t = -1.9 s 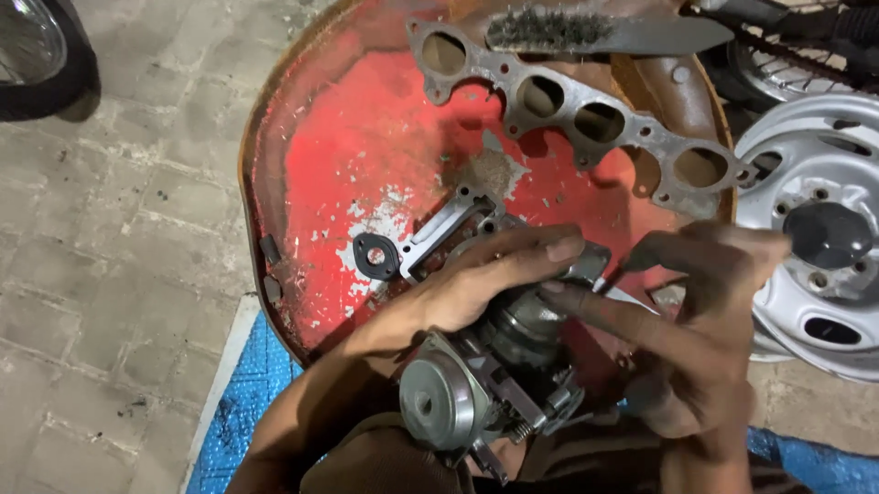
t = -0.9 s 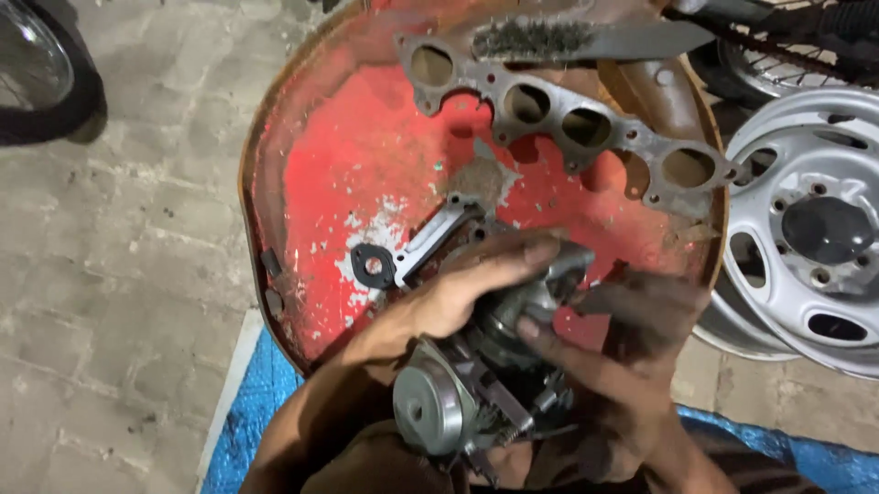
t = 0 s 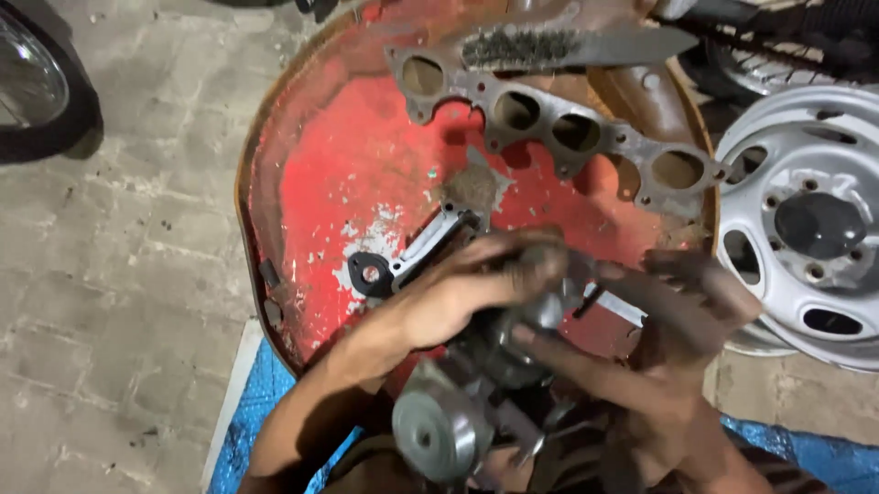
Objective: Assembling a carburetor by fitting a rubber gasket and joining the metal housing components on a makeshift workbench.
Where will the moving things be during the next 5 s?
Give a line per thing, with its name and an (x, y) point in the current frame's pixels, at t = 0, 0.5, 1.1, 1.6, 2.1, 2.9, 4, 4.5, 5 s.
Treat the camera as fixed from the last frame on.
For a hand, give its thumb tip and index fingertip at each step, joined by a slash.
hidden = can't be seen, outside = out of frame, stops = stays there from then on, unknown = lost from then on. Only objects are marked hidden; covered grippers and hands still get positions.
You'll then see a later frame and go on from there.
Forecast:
grey metal carburetor with intake elbow: (494, 364) (498, 384) (508, 379) (502, 392) (508, 392) (609, 373) (431, 237) (442, 257) (477, 275)
left hand: (540, 274)/(565, 257) (553, 296)/(556, 313) (545, 269)/(573, 281) (548, 294)/(561, 287) (590, 322)/(610, 334) (690, 412)/(754, 244) (515, 255)/(538, 231) (505, 260)/(553, 193) (492, 311)/(509, 210)
right hand: (635, 472)/(530, 315) (607, 470)/(534, 338) (543, 405)/(529, 358) (605, 467)/(528, 355) (574, 385)/(567, 381) (626, 384)/(649, 368) (592, 347)/(610, 343) (585, 349)/(598, 345) (579, 354)/(597, 336)

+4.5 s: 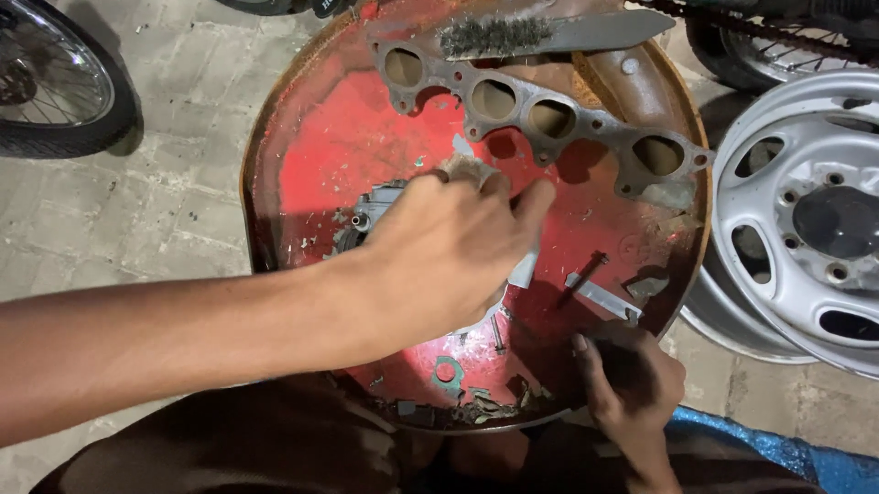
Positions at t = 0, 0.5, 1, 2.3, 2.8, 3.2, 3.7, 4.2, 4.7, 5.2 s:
grey metal carburetor with intake elbow: (426, 240) (464, 260) (464, 258) (481, 267) (480, 265) (480, 264) (485, 271) (479, 265) (483, 272) (470, 275)
small dark piece of sandpaper: (580, 340) (575, 330) (586, 316) (531, 288) (540, 279) (515, 297) (549, 279) (546, 291) (501, 326) hidden
left hand: (490, 245)/(535, 179) (478, 297)/(497, 197) (472, 298)/(494, 197) (476, 296)/(501, 203) (478, 291)/(499, 203) (475, 291)/(504, 201) (483, 286)/(520, 196) (480, 282)/(519, 192) (476, 294)/(515, 203) (465, 318)/(480, 182)
right hand: (581, 343)/(594, 339) (573, 347)/(593, 329) (581, 345)/(592, 334) (542, 331)/(546, 286) (541, 293)/(544, 284) (534, 345)/(536, 293) (548, 305)/(557, 284) (561, 303)/(552, 291) (528, 373)/(524, 336) (488, 344)/(518, 299)

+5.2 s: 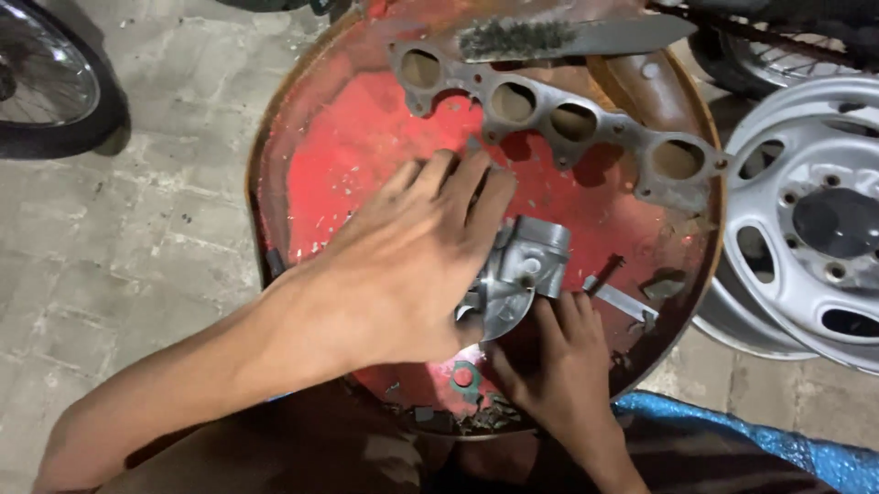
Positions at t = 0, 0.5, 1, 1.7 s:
grey metal carburetor with intake elbow: (488, 274) (462, 263) (470, 258) (462, 282)
left hand: (482, 318)/(499, 180) (458, 345)/(473, 194) (464, 353)/(457, 174) (464, 366)/(454, 240)
right hand: (498, 342)/(528, 296) (518, 337)/(533, 299) (481, 344)/(530, 319) (538, 314)/(549, 291)

